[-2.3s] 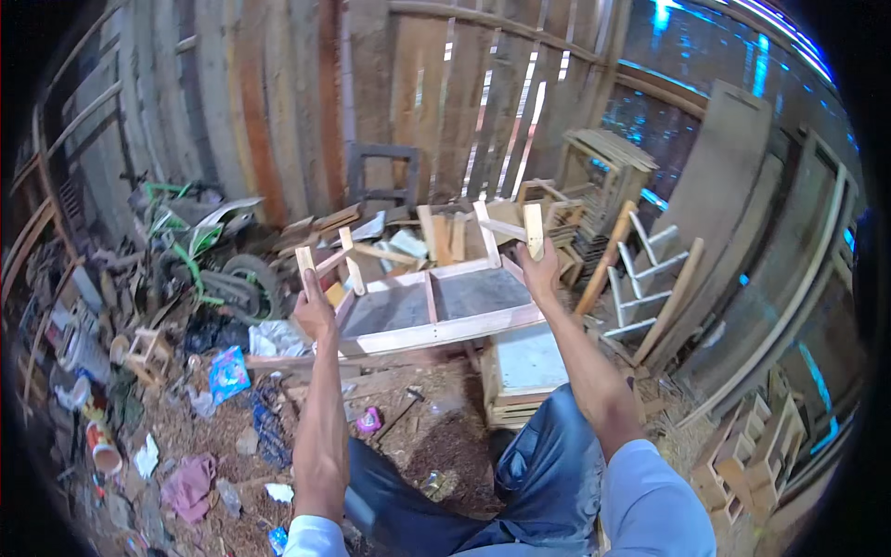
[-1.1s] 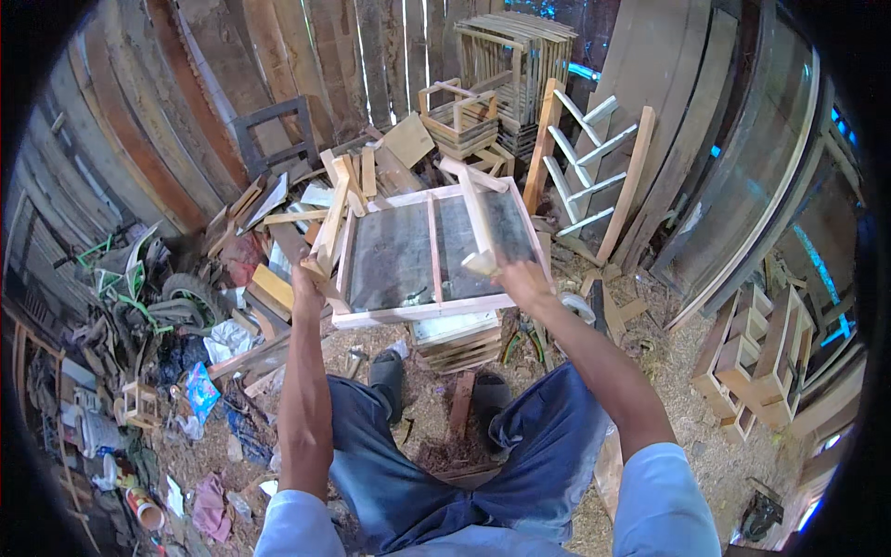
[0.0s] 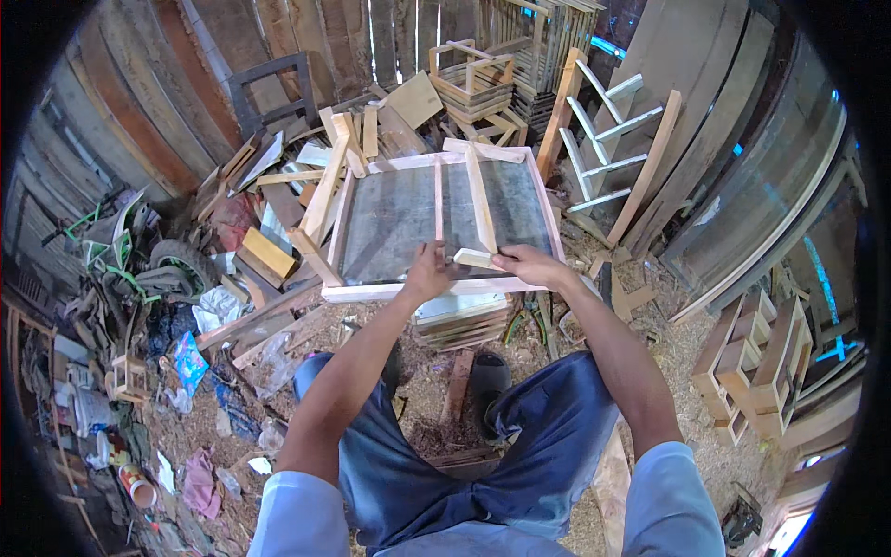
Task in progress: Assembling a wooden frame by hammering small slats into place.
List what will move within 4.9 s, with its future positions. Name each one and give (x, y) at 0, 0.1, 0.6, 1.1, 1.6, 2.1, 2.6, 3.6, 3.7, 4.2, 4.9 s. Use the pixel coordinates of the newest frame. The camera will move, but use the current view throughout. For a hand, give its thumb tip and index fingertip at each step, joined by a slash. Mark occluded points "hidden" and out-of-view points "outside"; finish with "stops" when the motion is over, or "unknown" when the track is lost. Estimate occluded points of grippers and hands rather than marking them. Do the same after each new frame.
wooden frame with dark panel and folding legs: (439, 220) (437, 221) (433, 220) (433, 224) (439, 228) (431, 239) (428, 238) (439, 228) (437, 229) (461, 248) (461, 250)
left hand: (459, 268)/(443, 248) (450, 266)/(435, 245) (446, 270)/(426, 265) (442, 283)/(423, 263) (444, 284)/(427, 258) (400, 300)/(403, 258) (405, 297)/(408, 254) (413, 239)/(416, 230) (416, 239)/(418, 229) (437, 252)/(437, 240) (386, 254)/(365, 244)
right hand: (492, 258)/(499, 264) (481, 267)/(492, 276) (458, 263)/(463, 272) (458, 266)/(475, 271) (554, 249)/(570, 238) (520, 296)/(540, 305) (502, 326)/(516, 309) (539, 290)/(550, 224) (539, 285)/(554, 225) (542, 259)/(553, 250) (540, 259)/(533, 267)

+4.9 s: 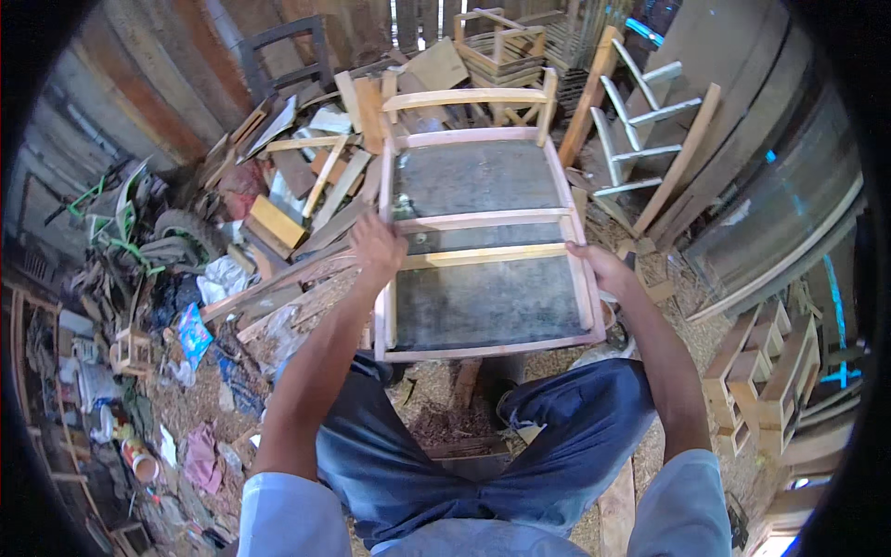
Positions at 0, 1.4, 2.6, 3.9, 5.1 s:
wooden frame with dark panel and folding legs: (480, 227) (477, 211) (484, 208) stops
left hand: (398, 228)/(376, 216) (394, 236)/(391, 244) (301, 371)/(300, 355) (314, 318)/(316, 318) (265, 215)/(270, 200)
right hand: (564, 243)/(555, 251) (568, 218)/(575, 222) (307, 315)/(311, 284) (359, 287)/(370, 281) (347, 179)/(370, 184)

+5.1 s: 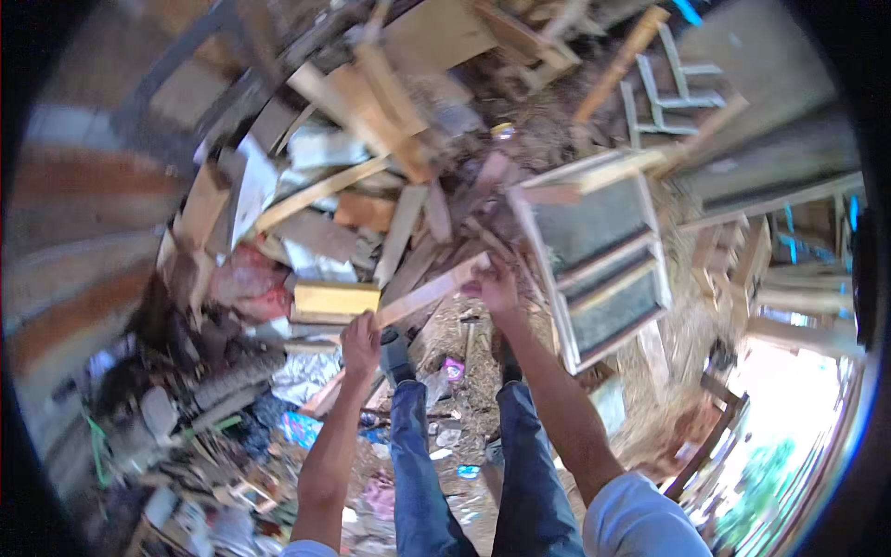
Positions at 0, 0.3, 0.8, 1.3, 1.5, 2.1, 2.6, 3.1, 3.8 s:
pale wooden slat: (432, 291) (544, 335) (611, 326) (611, 326) (606, 323) (616, 325) (609, 323) stops
left hand: (377, 331)/(369, 313) (479, 367)/(477, 344) (556, 358)/(560, 337) (554, 359)/(557, 340) (561, 356)/(563, 340) (562, 355)/(562, 342) (559, 352)/(555, 341) (559, 361)/(555, 344) (554, 360)/(552, 342)
right hand: (472, 266)/(483, 252) (597, 316)/(597, 309) (640, 308)/(640, 300) (641, 310)/(641, 303) (639, 316)/(637, 313) (627, 313)/(624, 314) (614, 307)/(616, 316) (615, 313)/(621, 311) (621, 309)/(622, 307)

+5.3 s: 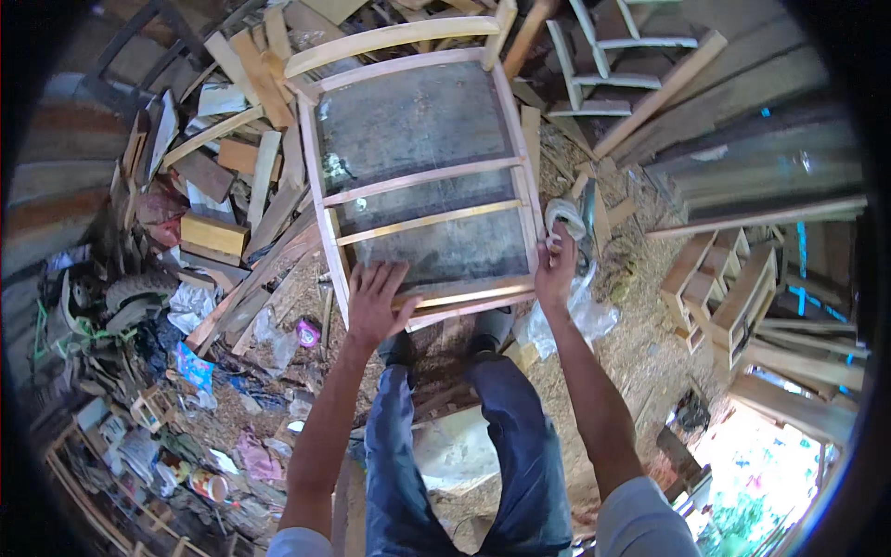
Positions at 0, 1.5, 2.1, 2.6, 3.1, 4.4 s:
pale wooden slat: (464, 292) (424, 247) (430, 250) (433, 250) (431, 253) (442, 254)
left hand: (412, 288)/(394, 258) (493, 266)/(493, 250) (499, 261)/(506, 242) (501, 266)/(504, 248) (496, 270)/(497, 253) (509, 276)/(503, 242)
right hand: (546, 248)/(551, 230) (524, 260)/(519, 229) (529, 266)/(521, 233) (533, 271)/(529, 234) (524, 265)/(523, 235) (572, 219)/(576, 201)

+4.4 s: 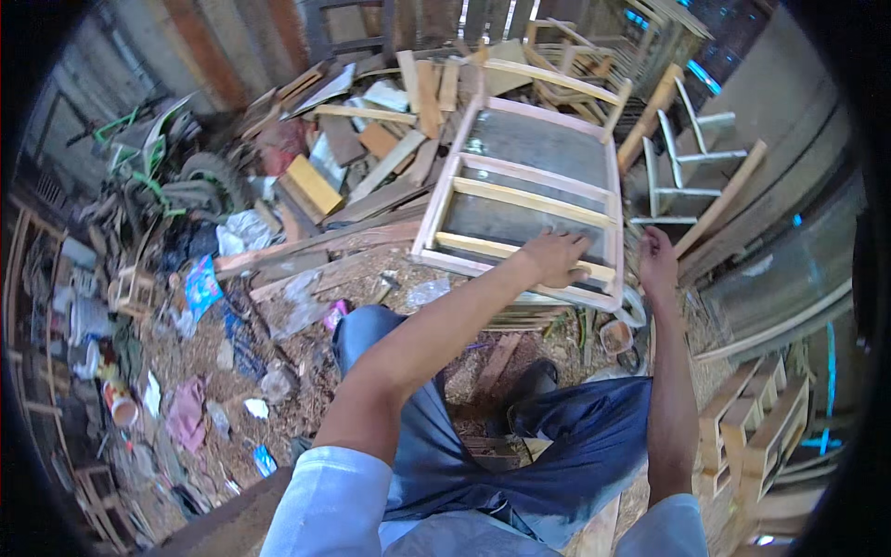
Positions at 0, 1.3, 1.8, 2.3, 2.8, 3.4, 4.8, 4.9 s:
pale wooden slat: (522, 256) (536, 254) (536, 254) (519, 247) (507, 245) (507, 246) (502, 230) (501, 228)
wooden-handled hammer: (380, 292) (380, 292) (339, 287) (616, 306) (636, 333) (620, 339) (615, 323) (614, 321)
left hand: (585, 272)/(585, 242) (379, 322)/(373, 309) (328, 289)/(327, 275) (528, 249)/(528, 225) (582, 275)/(584, 255) (578, 274)/(578, 259) (562, 242)/(565, 228) (564, 247)/(562, 229)
right hand: (642, 238)/(646, 230) (391, 306)/(390, 311) (329, 258)/(334, 255) (605, 266)/(600, 267) (623, 304)/(616, 309) (604, 310)/(600, 315) (598, 307)/(602, 305) (598, 305)/(601, 303)

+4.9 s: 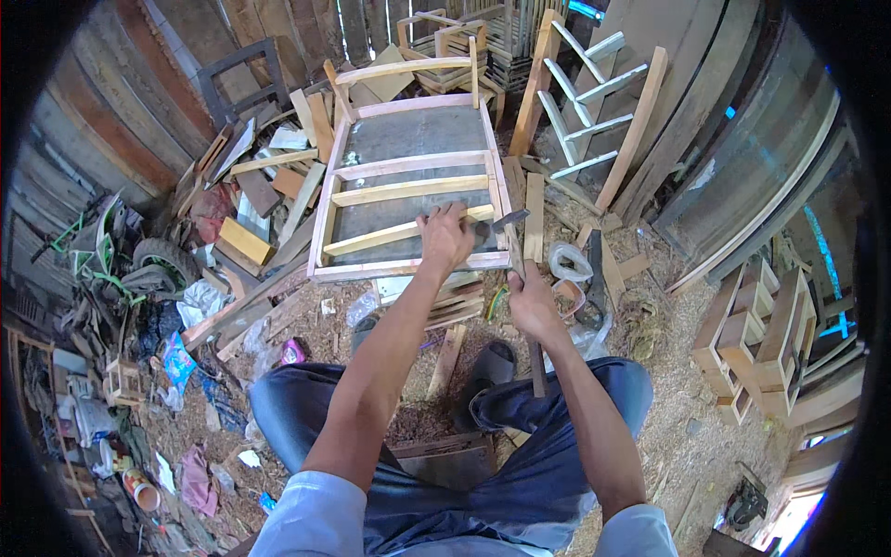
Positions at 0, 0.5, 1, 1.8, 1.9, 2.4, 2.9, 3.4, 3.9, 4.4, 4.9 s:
pale wooden slat: (409, 228) (403, 239) (401, 243) (402, 243) (402, 246) (404, 247) (400, 247) stops
wooden-handled hammer: (523, 285) (539, 232) (529, 201) (533, 209) (533, 225) (529, 228) (525, 226) (520, 200) (520, 204) (519, 216) (516, 224)
left hand: (469, 227)/(463, 210) (469, 296)/(454, 227) (465, 294)/(452, 231) (466, 295)/(451, 236) (465, 295)/(451, 237) (467, 295)/(453, 240) stops
right hand: (515, 274)/(522, 272) (528, 239)/(530, 228) (527, 220)/(525, 213) (525, 219)/(523, 216) (527, 225)/(525, 222) (524, 223)/(523, 221) (527, 227)/(524, 224) (519, 214)/(529, 219) (517, 218)/(527, 221) (521, 230)/(522, 226) (517, 236)/(519, 228)

